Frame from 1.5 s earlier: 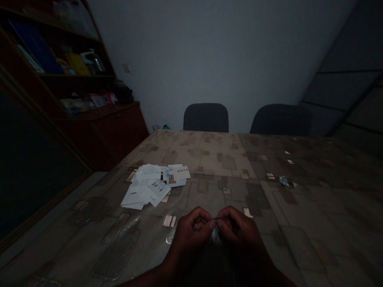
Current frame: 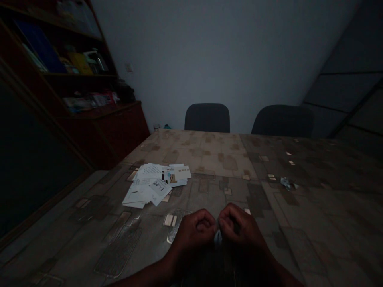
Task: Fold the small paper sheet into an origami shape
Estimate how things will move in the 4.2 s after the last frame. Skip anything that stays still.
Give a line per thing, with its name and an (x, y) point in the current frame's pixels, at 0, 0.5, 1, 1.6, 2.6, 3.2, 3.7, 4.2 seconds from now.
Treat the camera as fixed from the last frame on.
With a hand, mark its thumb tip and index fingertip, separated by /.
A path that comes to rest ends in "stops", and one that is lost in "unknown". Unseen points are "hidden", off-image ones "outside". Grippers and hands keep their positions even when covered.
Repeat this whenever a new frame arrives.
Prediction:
small folded paper sheet: (218, 235) (214, 231) (216, 230) (217, 226) (214, 222) (217, 219) (214, 215) (215, 228)
left hand: (218, 226)/(212, 231) (213, 220)/(211, 225) (219, 226)/(213, 220) (220, 227)/(212, 216) (217, 230)/(210, 214) (214, 221)/(209, 209) (215, 216)/(208, 218) (217, 219)/(211, 221)
right hand: (221, 221)/(222, 226) (215, 226)/(219, 223) (218, 223)/(222, 225) (222, 222)/(225, 228) (220, 219)/(219, 223) (219, 218)/(222, 215) (215, 220)/(222, 219) (217, 219)/(221, 225)

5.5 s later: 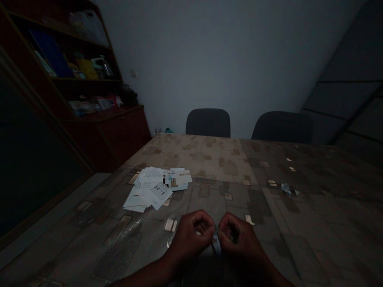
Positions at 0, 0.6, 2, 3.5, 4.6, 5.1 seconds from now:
small folded paper sheet: (215, 240) (217, 235) (221, 238) (227, 238) (227, 233) (227, 232)
left hand: (214, 229)/(213, 231) (219, 233)/(212, 233) (221, 237)/(216, 239) (223, 251)/(230, 247) (226, 252)/(232, 245) (222, 251)/(230, 248)
right hand: (220, 234)/(223, 236) (220, 228)/(221, 230) (219, 222)/(226, 232) (225, 222)/(226, 224) (228, 221)/(227, 222) (229, 235)/(225, 222)

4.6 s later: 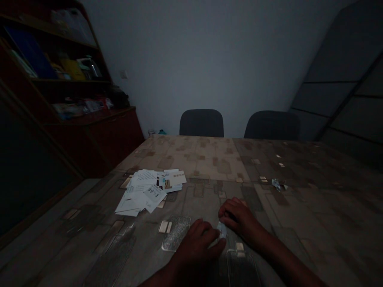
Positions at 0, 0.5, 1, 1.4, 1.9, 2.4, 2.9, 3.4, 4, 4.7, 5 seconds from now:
small folded paper sheet: (222, 230) (221, 229) (221, 230) (222, 228) (219, 228) (216, 232) (216, 225) (214, 223) (215, 227) (211, 224) (208, 223)
left hand: (221, 249)/(226, 242) (217, 249)/(225, 245) (214, 249)/(225, 248) (207, 236)/(219, 236) (212, 233)/(212, 241) (215, 235)/(212, 243) (210, 227)/(210, 239) (210, 233)/(212, 225) (210, 232)/(213, 221) (205, 223)/(206, 222) (203, 218)/(202, 218)
right hand: (222, 219)/(222, 219) (224, 232)/(220, 220) (231, 232)/(220, 221) (230, 231)/(224, 221) (221, 231)/(221, 226) (219, 226)/(221, 231) (223, 213)/(215, 210) (217, 213)/(220, 229) (218, 217)/(221, 233) (215, 229)/(217, 230) (215, 227)/(214, 233)

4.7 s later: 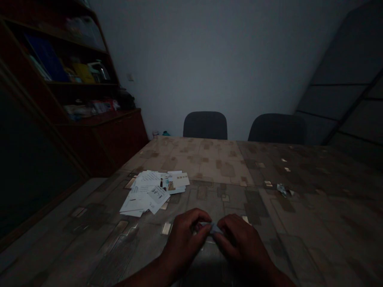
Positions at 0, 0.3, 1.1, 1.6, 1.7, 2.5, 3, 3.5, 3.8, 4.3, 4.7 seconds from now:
left hand: (208, 227)/(210, 226) (206, 222)/(205, 221) (209, 230)/(217, 229) (210, 232)/(213, 232) (210, 232)/(216, 227) (211, 229)/(212, 219) (211, 224)/(213, 223) (212, 225)/(212, 226) (209, 225)/(211, 217) (208, 237)/(215, 220) (210, 238)/(216, 222)
right hand: (219, 233)/(220, 235) (218, 231)/(217, 237) (218, 227)/(226, 243) (217, 226)/(222, 244) (217, 226)/(221, 243) (218, 226)/(217, 243) (218, 230)/(216, 234) (224, 235)/(215, 225) (224, 230)/(219, 232) (222, 234)/(217, 233) (223, 235)/(217, 238)

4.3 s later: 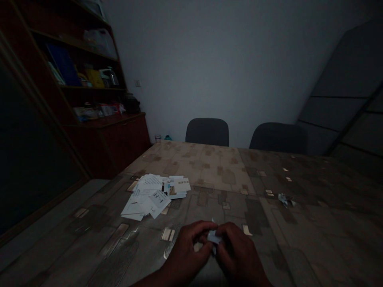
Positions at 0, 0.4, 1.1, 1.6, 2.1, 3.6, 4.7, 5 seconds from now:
small folded paper sheet: (214, 238) (216, 239) (216, 244) (216, 245) (216, 244) (212, 239) (211, 249) (212, 248)
left hand: (208, 246)/(215, 228) (210, 247)/(216, 230) (219, 246)/(217, 235) (215, 253)/(218, 236) (212, 250)/(219, 235) (213, 235)/(208, 237) (212, 236)/(208, 243) (211, 238)/(208, 241)
right hand: (222, 243)/(217, 241) (223, 244)/(217, 247) (221, 244)/(216, 239) (226, 245)/(221, 249) (223, 249)/(216, 242) (220, 241)/(216, 240) (217, 239)/(216, 239) (218, 241)/(218, 243)

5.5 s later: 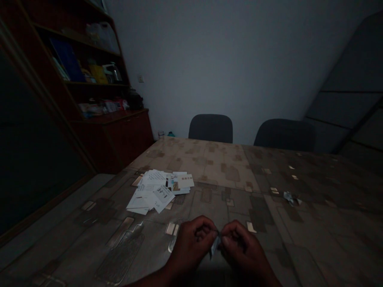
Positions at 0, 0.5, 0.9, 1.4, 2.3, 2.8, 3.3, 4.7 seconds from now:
small folded paper sheet: (215, 244) (215, 247) (218, 240) (216, 236) (217, 243) (219, 242) (219, 245) (218, 233)
left hand: (216, 234)/(216, 237) (218, 236)/(217, 237) (220, 238)/(220, 233) (216, 242)/(218, 235) (221, 246)/(218, 241) (223, 243)/(216, 236) (221, 234)/(215, 239) (219, 245)/(215, 233)
right hand: (222, 236)/(223, 241) (219, 238)/(222, 240) (222, 232)/(224, 235) (221, 236)/(218, 238) (227, 227)/(225, 235) (225, 234)/(226, 244) stops

